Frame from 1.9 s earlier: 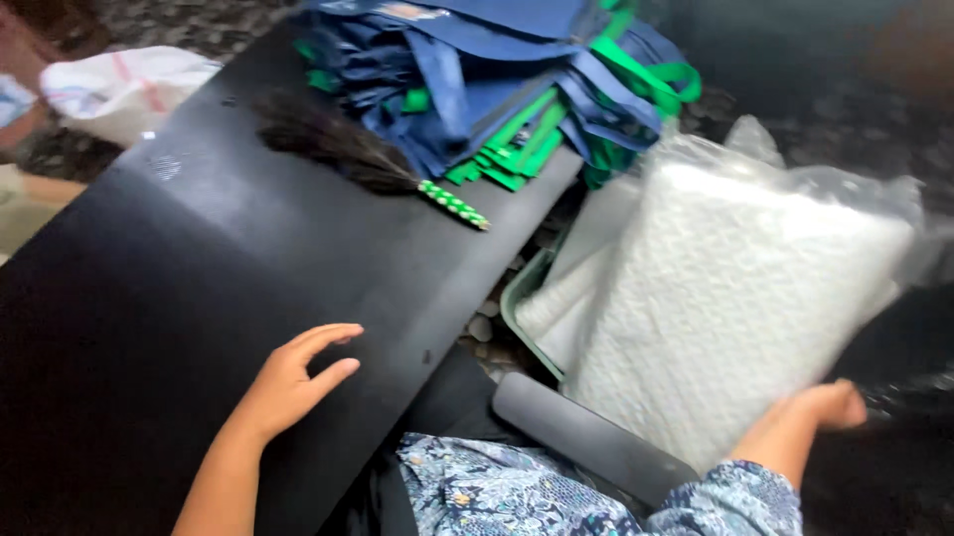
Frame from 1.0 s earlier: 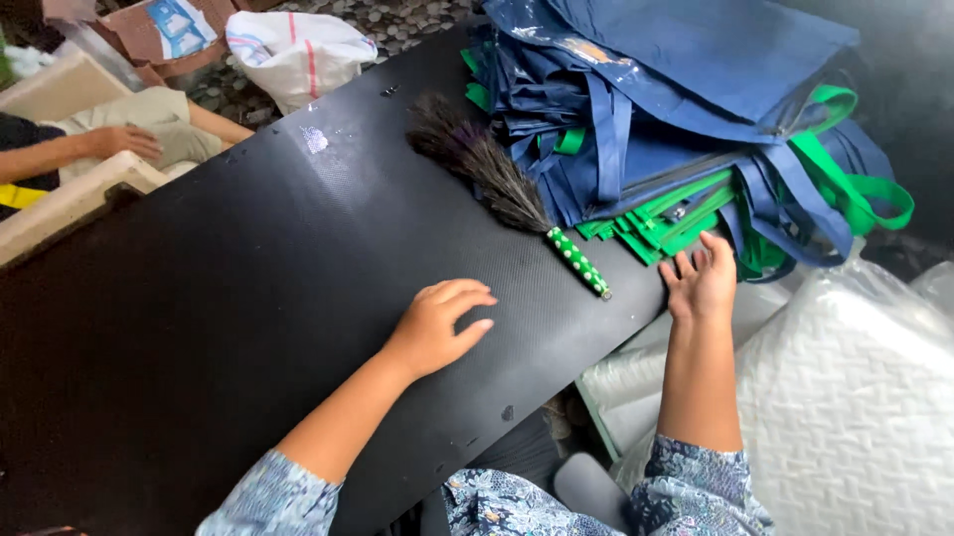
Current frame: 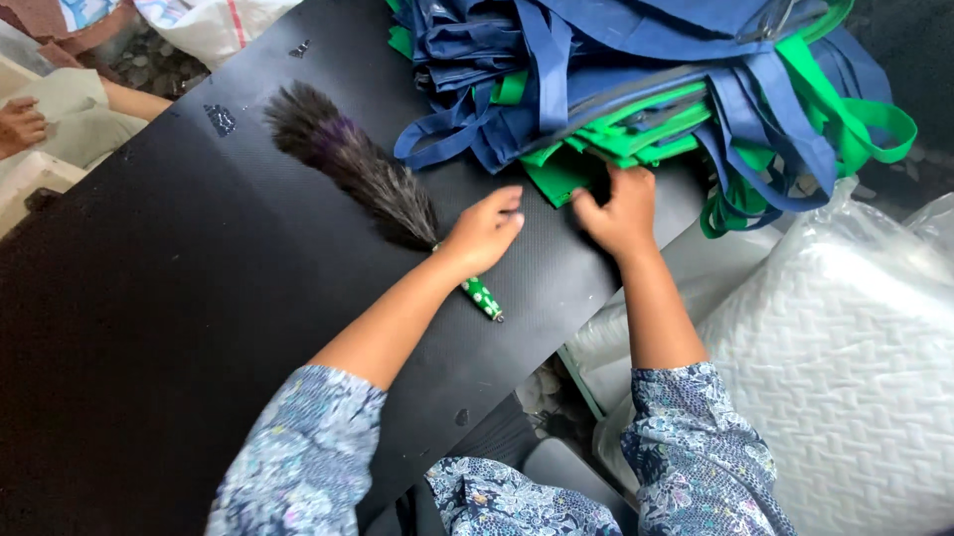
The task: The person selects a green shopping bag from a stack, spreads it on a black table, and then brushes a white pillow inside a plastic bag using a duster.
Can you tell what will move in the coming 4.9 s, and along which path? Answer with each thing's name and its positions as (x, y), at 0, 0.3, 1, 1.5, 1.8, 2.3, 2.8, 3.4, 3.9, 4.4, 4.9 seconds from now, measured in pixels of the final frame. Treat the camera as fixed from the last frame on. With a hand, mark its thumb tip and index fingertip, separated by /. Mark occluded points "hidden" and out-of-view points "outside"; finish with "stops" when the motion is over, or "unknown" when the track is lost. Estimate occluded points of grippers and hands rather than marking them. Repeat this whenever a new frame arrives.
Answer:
green shopping bag: (560, 179) (574, 172) (578, 135) (539, 159) (498, 186) (465, 190) (461, 204) (340, 327) (329, 332) (252, 353) (100, 410)
stack of blue and green bags: (634, 67) (628, 70) (647, 48) (621, 38) (600, 36) (587, 33) (584, 47) (583, 77) (571, 92) (439, 108) (439, 108)
left hand: (526, 227)/(519, 194) (570, 156)/(553, 159) (528, 149)/(525, 146) (466, 182)/(442, 174) (446, 195)/(442, 184) (461, 196)/(460, 195) (477, 259)/(476, 261) (285, 440)/(261, 450) (230, 460)/(236, 470) (209, 428)/(207, 414) (14, 516)/(52, 502)
right hand: (581, 183)/(588, 159) (571, 196)/(589, 133) (672, 63)/(676, 64) (668, 79)/(677, 79) (637, 106)/(687, 124) (606, 130)/(685, 149) (609, 167)/(680, 146) (617, 152)/(688, 142) (571, 198)/(643, 174) (299, 494)/(267, 438) (239, 413)/(220, 413)

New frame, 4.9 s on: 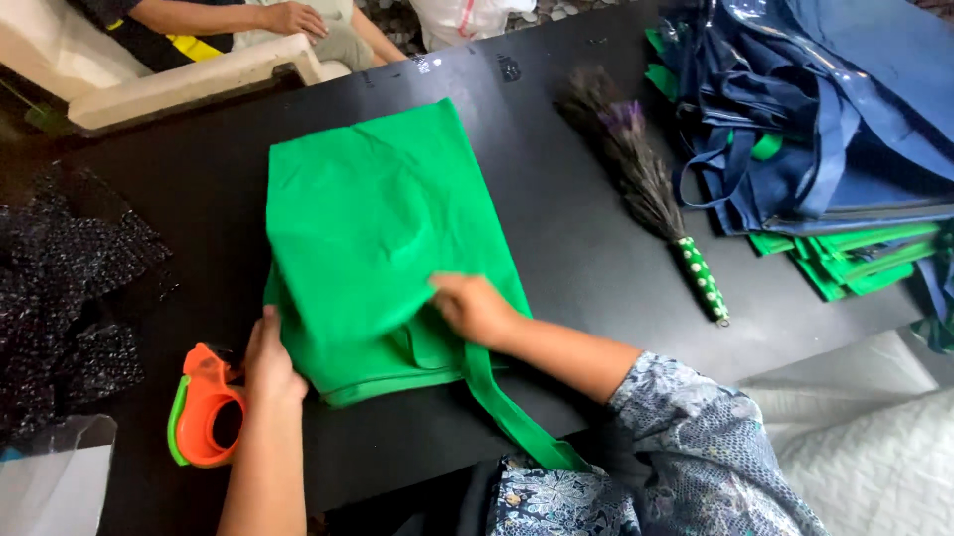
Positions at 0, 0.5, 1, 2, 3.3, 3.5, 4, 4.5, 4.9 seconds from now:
green shopping bag: (388, 246) (428, 209) (407, 205) (415, 223) (412, 225) (412, 226) (411, 230) (419, 231) (393, 221)
feather duster with green handle: (650, 194) (650, 194) (650, 194) (650, 194) (650, 194) (650, 194) (650, 194) (620, 147) (502, 192)
stack of blue and green bags: (820, 127) (820, 127) (820, 127) (820, 127) (877, 143) (871, 138) (726, 130) stops
left hand: (271, 298)/(285, 304) (217, 298)/(229, 304) (180, 324)/(186, 330) (244, 325)/(182, 303) (249, 326)/(191, 306) (252, 325)/(193, 306) (260, 336)/(201, 313) (380, 366)/(359, 321) (331, 389)/(308, 356)
right hand: (447, 305)/(434, 298) (615, 251)/(633, 222) (675, 245)/(668, 232) (811, 167)/(879, 120) (799, 125)/(798, 118) (789, 134)/(820, 96) (714, 238)/(746, 207) (659, 256)/(676, 217) (614, 263)/(612, 232)

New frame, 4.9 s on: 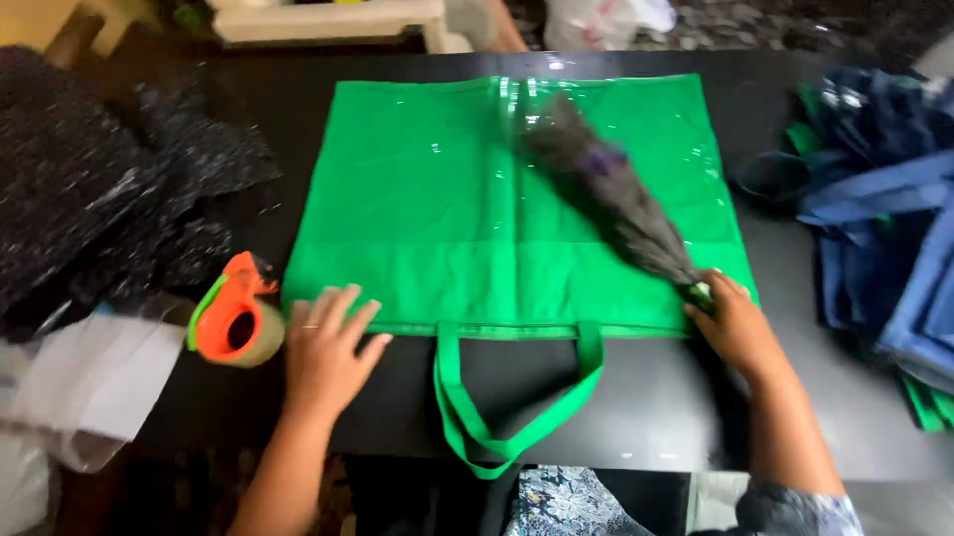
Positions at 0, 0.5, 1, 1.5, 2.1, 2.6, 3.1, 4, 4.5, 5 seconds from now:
feather duster with green handle: (626, 211) (673, 218) (674, 221) (648, 222) (422, 282) (411, 222) (434, 164) (599, 145) (533, 206) (511, 277)
orange tape dispenser: (236, 316) (234, 299) (180, 217) (181, 232) stops
left hand: (388, 343)/(377, 307) (259, 322)/(232, 330) (246, 241)/(208, 229) (368, 332)/(353, 277) (541, 365)/(568, 333) (547, 358)/(559, 341) (543, 358)/(557, 340) (536, 349)/(554, 318) (532, 348)/(533, 291) (527, 352)/(528, 295)
right hand: (687, 312)/(695, 280) (728, 325)/(739, 286) (726, 325)/(738, 287) (708, 323)/(724, 295) (543, 269)/(520, 249) (533, 227)/(522, 207) (539, 205)/(536, 192) (676, 220)/(674, 213) (656, 251)/(651, 235) (657, 261)/(644, 252)

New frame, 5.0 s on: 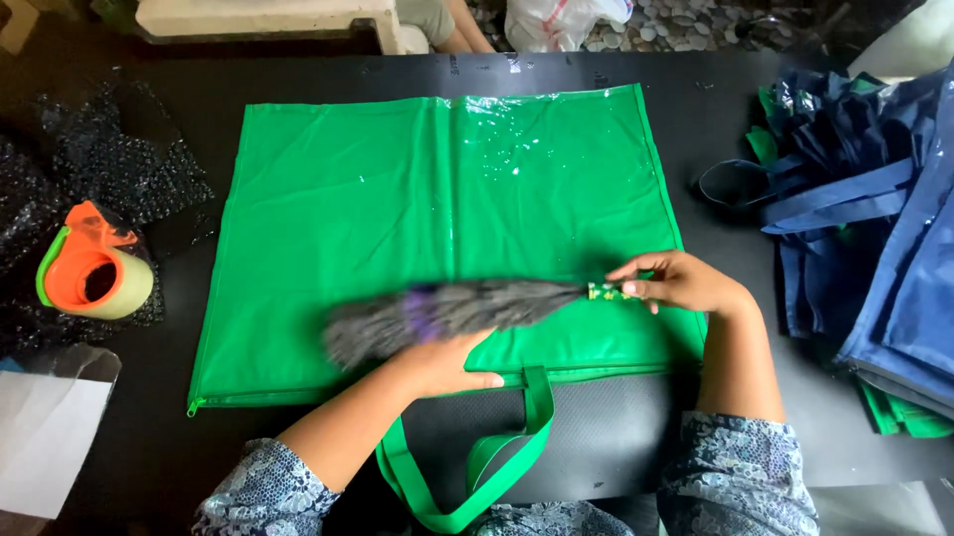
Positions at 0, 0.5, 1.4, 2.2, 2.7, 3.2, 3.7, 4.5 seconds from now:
green shopping bag: (447, 241) (447, 241) (447, 241) (447, 241) (447, 250) (447, 221) (388, 63) (473, 192)
feather duster with green handle: (477, 307) (533, 232) (670, 191) (595, 232) (752, 165) (764, 181) stops
left hand: (497, 389)/(496, 323) (494, 385)/(502, 315) (488, 376)/(500, 308) (551, 396)/(557, 332) (585, 351)/(610, 320) (584, 190)/(584, 191) (283, 175)/(282, 142) (323, 269)/(300, 274)
right hand: (626, 282)/(613, 273) (686, 279)/(672, 259) (747, 268)/(728, 258) (722, 285)/(709, 268) (753, 241)/(766, 235) (646, 297)/(658, 237) (668, 259)/(693, 229) (580, 293)/(629, 224)

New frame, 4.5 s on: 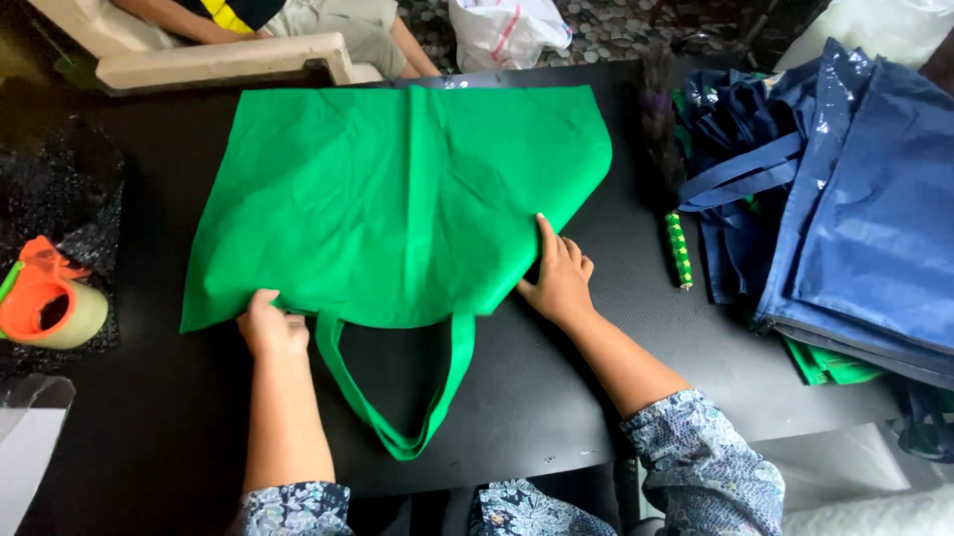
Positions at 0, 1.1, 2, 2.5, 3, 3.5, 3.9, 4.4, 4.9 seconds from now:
green shopping bag: (410, 201) (404, 206) (408, 221) stops
feather duster with green handle: (668, 164) (668, 164) (614, 145) (339, 300) (321, 185) (351, 173) (316, 247) (348, 306) (423, 196)
left hand: (269, 287)/(248, 295) (190, 315)/(163, 309) (192, 332)/(140, 323) (468, 365)/(483, 321) (472, 346)/(484, 322) (454, 346)/(484, 323) (453, 340)/(481, 320) (468, 346)/(477, 323) (464, 342)/(472, 322)
right hand: (510, 283)/(547, 213) (581, 256)/(592, 230) (629, 236)/(641, 225) (486, 275)/(467, 255) (450, 219)/(439, 200) (455, 217)/(447, 203) (451, 239)/(438, 228) (499, 253)/(483, 251) (557, 237)/(543, 227)

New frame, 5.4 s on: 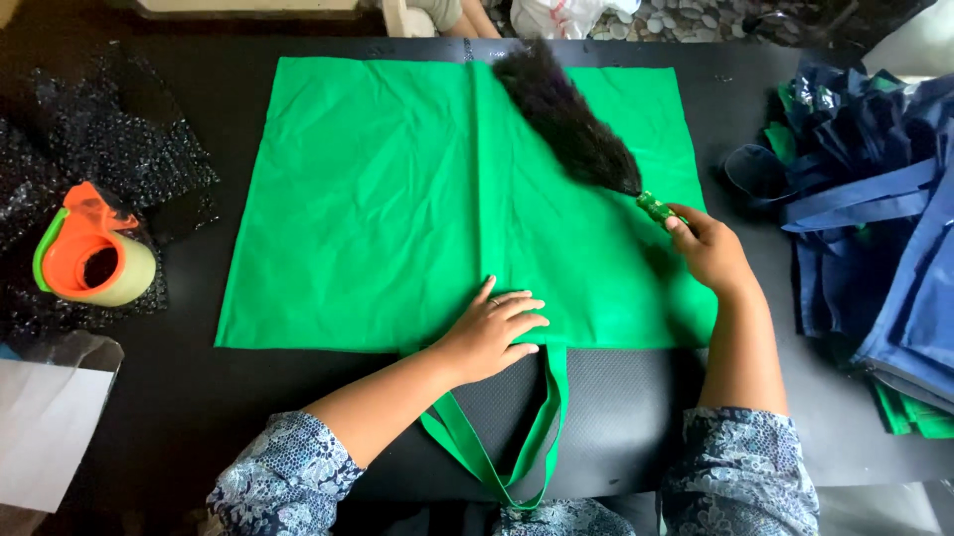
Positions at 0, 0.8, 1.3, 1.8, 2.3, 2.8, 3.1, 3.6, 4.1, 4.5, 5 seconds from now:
green shopping bag: (477, 205) (477, 205) (477, 205) (477, 205) (477, 205) (477, 205) (477, 205) (482, 212) (471, 184) (455, 120) (457, 150)
feather duster with green handle: (593, 146) (594, 150) (693, 167) (597, 238) (595, 232) (741, 162) (753, 160) (788, 186) stops
left hand: (535, 350)/(544, 323) (532, 348)/(546, 323) (532, 349)/(546, 323) (532, 349)/(547, 325) (532, 349)/(547, 325) (532, 349)/(547, 326) (524, 328)/(540, 318) (558, 357)/(554, 292) (536, 223)/(532, 218) (481, 218)/(509, 202) (371, 241)/(399, 224)
right hand: (665, 225)/(661, 212) (690, 226)/(681, 216) (769, 248)/(761, 250) (739, 275)/(725, 278) (743, 272)/(725, 269) (788, 241)/(784, 248) (739, 237)/(756, 241) (698, 233)/(690, 205) (606, 406)/(528, 356) (551, 307)/(575, 258) (539, 316)/(536, 291)

